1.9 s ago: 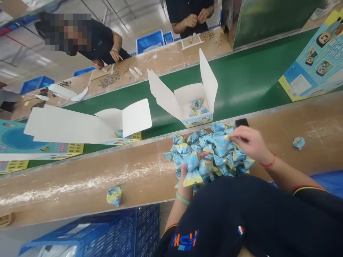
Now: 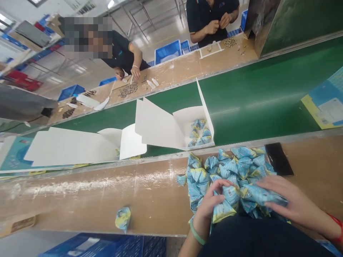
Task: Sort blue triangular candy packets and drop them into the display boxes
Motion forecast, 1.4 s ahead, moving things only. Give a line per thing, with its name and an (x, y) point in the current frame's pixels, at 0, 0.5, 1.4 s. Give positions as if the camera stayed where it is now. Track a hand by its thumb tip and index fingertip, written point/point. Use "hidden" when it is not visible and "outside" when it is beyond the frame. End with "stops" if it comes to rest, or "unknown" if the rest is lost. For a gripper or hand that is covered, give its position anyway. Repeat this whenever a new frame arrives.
bunch of blue and yellow candy packets: (226, 205) (212, 193) (229, 238)
blue triangular candy packet: (262, 194) (263, 192) outside
left hand: (226, 199)/(229, 188) (208, 186)/(213, 173) (231, 224)/(232, 207)
right hand: (265, 201)/(257, 186) (267, 196)/(261, 186) outside

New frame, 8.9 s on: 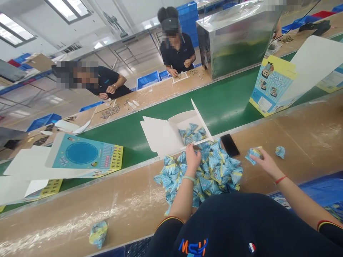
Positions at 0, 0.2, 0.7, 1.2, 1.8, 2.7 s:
blue triangular candy packet: (254, 155) (255, 154) (267, 140) (294, 74) hidden hidden
left hand: (197, 152)/(194, 145) (192, 147)/(189, 140) (203, 162)/(204, 159) (202, 166)/(203, 163) (211, 180)/(213, 169) (195, 193)/(196, 189)
right hand: (249, 155)/(251, 151) (251, 154)/(253, 150) (265, 138)/(266, 138) (296, 73)/(305, 70) (230, 168)/(229, 158) (272, 164)/(270, 156)

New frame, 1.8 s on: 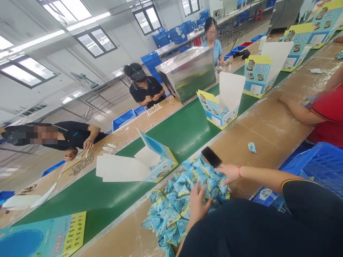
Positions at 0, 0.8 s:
left hand: (208, 199)/(206, 186) (191, 222)/(192, 216)
right hand: (219, 179)/(216, 168) (249, 160)/(246, 153)

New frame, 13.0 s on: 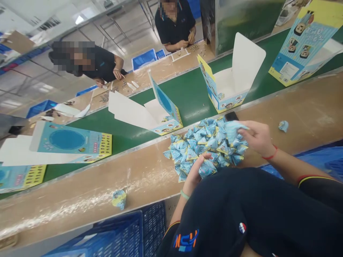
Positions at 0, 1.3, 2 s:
blue triangular candy packet: (233, 130) (217, 138) (203, 153)
right hand: (242, 127)/(236, 122) (219, 127)/(231, 133) (207, 155)/(206, 150)

